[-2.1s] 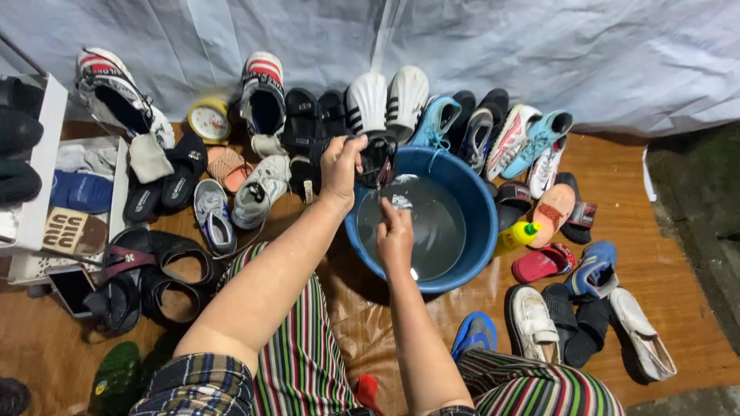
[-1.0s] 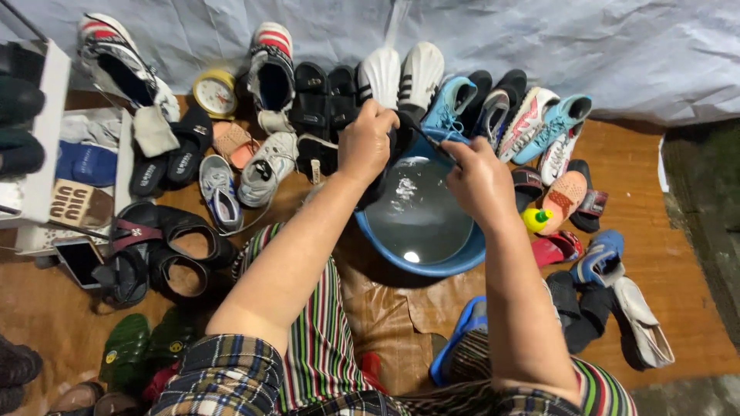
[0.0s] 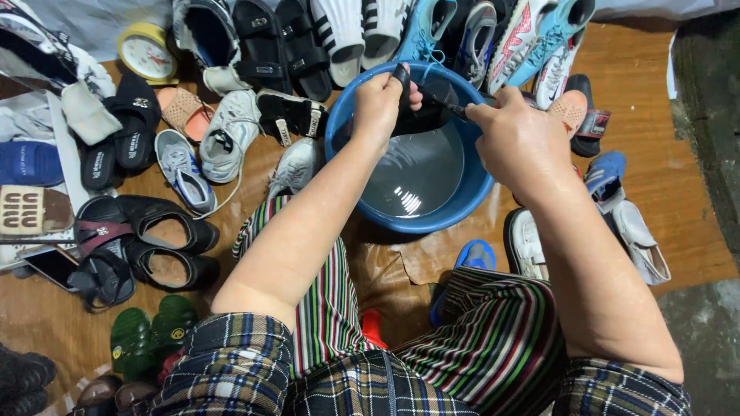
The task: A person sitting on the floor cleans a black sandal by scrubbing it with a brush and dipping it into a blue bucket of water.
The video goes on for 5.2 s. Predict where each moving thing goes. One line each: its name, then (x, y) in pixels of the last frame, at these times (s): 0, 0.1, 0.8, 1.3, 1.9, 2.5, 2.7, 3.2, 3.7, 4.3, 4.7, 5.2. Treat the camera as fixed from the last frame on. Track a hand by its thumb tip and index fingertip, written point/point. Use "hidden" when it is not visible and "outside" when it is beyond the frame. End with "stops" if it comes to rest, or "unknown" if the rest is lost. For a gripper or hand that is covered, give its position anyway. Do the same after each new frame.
black sandal with maroon strap: (416, 110) (424, 117) (420, 97) (411, 92) (409, 94) (406, 99) (405, 97) (390, 82) (401, 85) (415, 116) (415, 129) (429, 112)
thin long-handled scrub brush: (446, 105) (454, 119) (482, 91) (474, 77) (462, 73) (465, 55) (459, 67) (434, 126) (461, 63) (486, 61) (469, 77) (442, 72)
left hand: (401, 67)/(416, 90) (415, 78)/(423, 98) (407, 63)/(423, 82) (382, 50)/(413, 64) (364, 48)/(405, 57) (362, 41)/(376, 82) (361, 38)/(405, 65) (332, 31)/(361, 53) (378, 47)/(400, 48) (404, 85)/(426, 90) (415, 96)/(423, 109) (412, 129)/(425, 87)
right hand: (491, 134)/(474, 108) (500, 134)/(483, 120) (518, 122)/(504, 95) (509, 114)/(498, 89) (500, 113)/(483, 85) (506, 88)/(490, 63) (495, 93)/(482, 71) (487, 131)/(462, 121) (515, 97)/(489, 70) (477, 122)/(479, 64) (456, 150)/(453, 105) (436, 134)/(446, 107)

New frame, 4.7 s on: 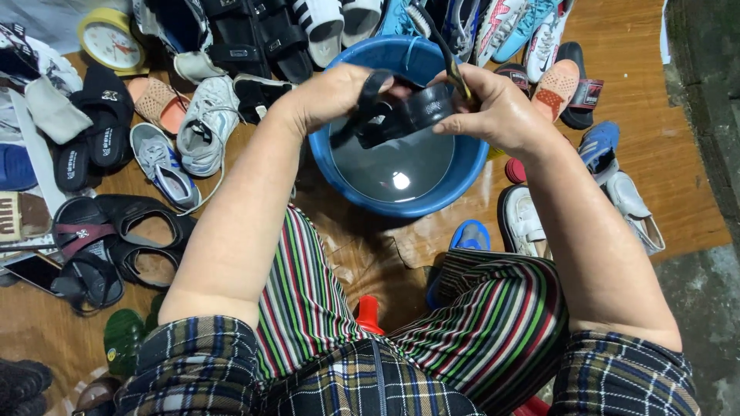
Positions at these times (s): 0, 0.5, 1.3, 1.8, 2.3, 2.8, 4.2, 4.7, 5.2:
black sandal with maroon strap: (395, 113) (409, 95) (381, 52) (380, 60) (407, 84) (422, 82) (396, 45) (377, 35) (378, 40)
thin long-handled scrub brush: (446, 55) (419, 52) (458, 62) (465, 55) (436, 55) (468, 46) (425, 81) (396, 92) (403, 76)
left hand: (392, 78)/(403, 92) (393, 114)/(403, 69) (364, 85)/(340, 60) (343, 93)/(358, 58) (379, 111)/(405, 101) (415, 118)/(395, 102) (341, 79)/(353, 46) (357, 70)/(351, 41) (367, 82)/(360, 51)
right hand: (438, 133)/(432, 86) (417, 117)/(425, 88) (471, 104)/(467, 77) (472, 93)/(474, 72) (420, 105)/(426, 106) (458, 71)/(458, 92) (436, 107)/(433, 84) (415, 128)/(406, 111) (418, 110)/(411, 98)

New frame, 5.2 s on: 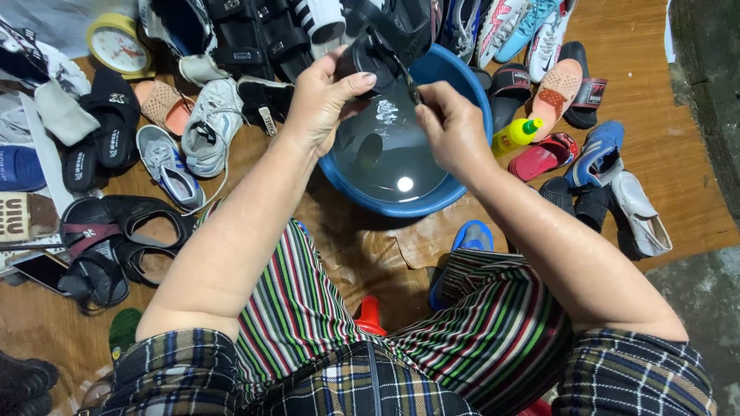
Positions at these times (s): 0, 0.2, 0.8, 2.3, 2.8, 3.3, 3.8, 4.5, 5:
black sandal with maroon strap: (382, 40) (368, 33) (368, 28) (341, 64) (341, 67) (366, 58) (363, 60) (355, 73) (353, 72)
thin long-handled scrub brush: (406, 76) (396, 93) (409, 75) (455, 151) (423, 127) (386, 104) (372, 115) (405, 115) (401, 112)
left hand: (370, 83)/(363, 52) (358, 73)/(345, 42) (342, 69)/(338, 33) (300, 59)/(306, 61) (308, 51)/(308, 66) (328, 56)/(330, 67) (324, 53)/(326, 65) (290, 23)/(309, 39) (287, 20)/(305, 44)
right hand: (421, 111)/(414, 99) (407, 122)/(403, 110) (429, 110)/(420, 92) (472, 154)/(476, 159) (429, 153)/(430, 148) (391, 140)/(389, 126) (376, 142)/(375, 128) (417, 137)/(408, 115) (409, 138)/(401, 116)

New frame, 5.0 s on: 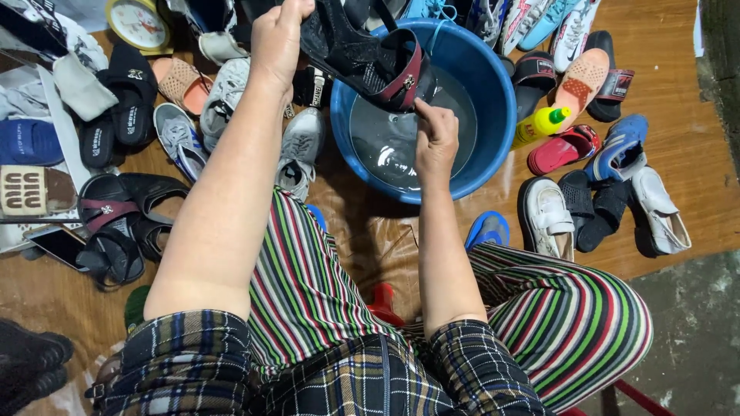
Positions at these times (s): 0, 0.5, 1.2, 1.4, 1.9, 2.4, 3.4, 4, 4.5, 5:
black sandal with maroon strap: (368, 55) (357, 46) (359, 48) (356, 44) (359, 41) (395, 46) (385, 52) (405, 60) (382, 69) (361, 63)
thin long-handled scrub brush: (416, 99) (417, 99) (414, 103) (433, 90) (448, 87) (413, 96) (383, 107) (394, 115) (405, 107) (425, 159)
left hand: outside/(318, 24) outside/(303, 2) outside/(307, 7) outside/(304, 4) outside/(305, 4) (358, 78)/(352, 54) (356, 78)/(344, 55) (374, 94)/(366, 69) (356, 72)/(343, 62) (337, 50)/(320, 45)
right hand: (423, 127)/(416, 104) (436, 131)/(427, 107) (426, 130)/(421, 111) (449, 133)/(444, 111) (450, 130)/(453, 107) (410, 127)/(417, 99) (374, 134)/(384, 108) (389, 125)/(402, 105) (407, 133)/(408, 107) (433, 173)/(432, 174)

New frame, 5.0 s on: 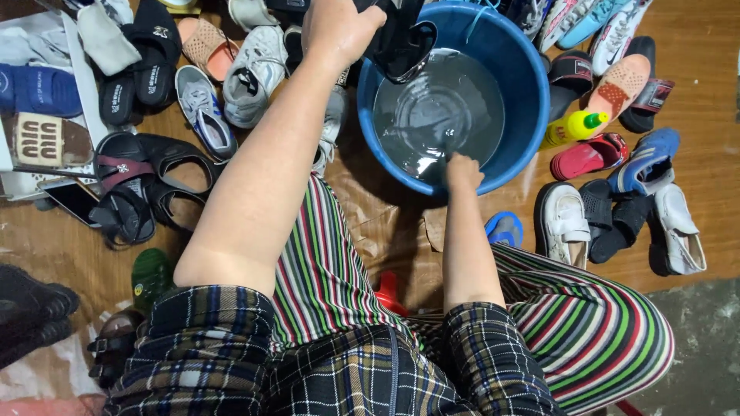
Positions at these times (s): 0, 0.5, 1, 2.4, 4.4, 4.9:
black sandal with maroon strap: (399, 35) (408, 49) (417, 42) (424, 44) hidden (457, 55)
thin long-handled scrub brush: (446, 144) (494, 66) (435, 85) (469, 91) hidden (490, 80)
left hand: (376, 17)/(357, 10) (381, 43)/(394, 7) (388, 46)/(402, 6) (401, 41)/(408, 2) unknown
right hand: (453, 160)/(452, 161) (484, 105)/(494, 79) (436, 110)/(438, 82) (468, 120)/(471, 99) (483, 91)/(485, 85) (486, 103)/(493, 82)

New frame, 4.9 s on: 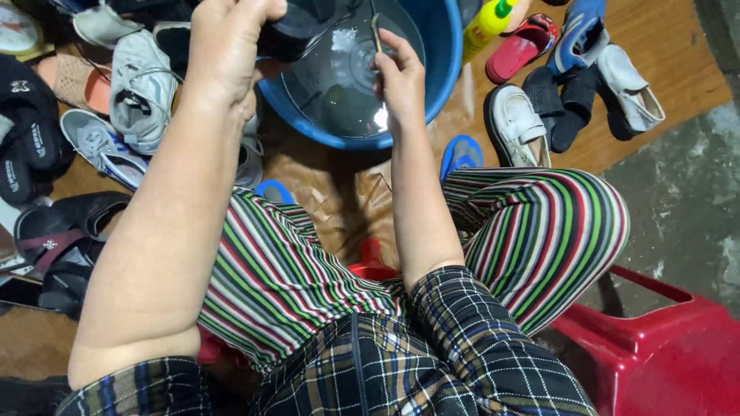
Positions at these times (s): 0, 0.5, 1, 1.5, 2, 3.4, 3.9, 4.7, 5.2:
black sandal with maroon strap: (303, 23) (276, 18) (267, 15) (244, 8) (246, 11) (271, 22) (279, 25) (247, 0) outside
thin long-handled scrub brush: (377, 32) (372, 55) (298, 55) (287, 58) (318, 74) (335, 55) (327, 39) (274, 41) (279, 44)
left hand: (272, 8)/(279, 2) (256, 20)/(258, 18) (238, 15)/(244, 28) (239, 25)/(208, 14) (225, 13)/(196, 4) (247, 22)/(222, 4) (240, 18)/(218, 6) (204, 3)/outside (204, 8)/outside
right hand: (382, 59)/(382, 34) (383, 86)/(383, 71) (329, 98)/(318, 71) (320, 100)/(306, 72) (354, 103)/(337, 78) (357, 88)/(347, 66) (348, 80)/(342, 53) (309, 93)/(296, 61) (317, 92)/(304, 64)

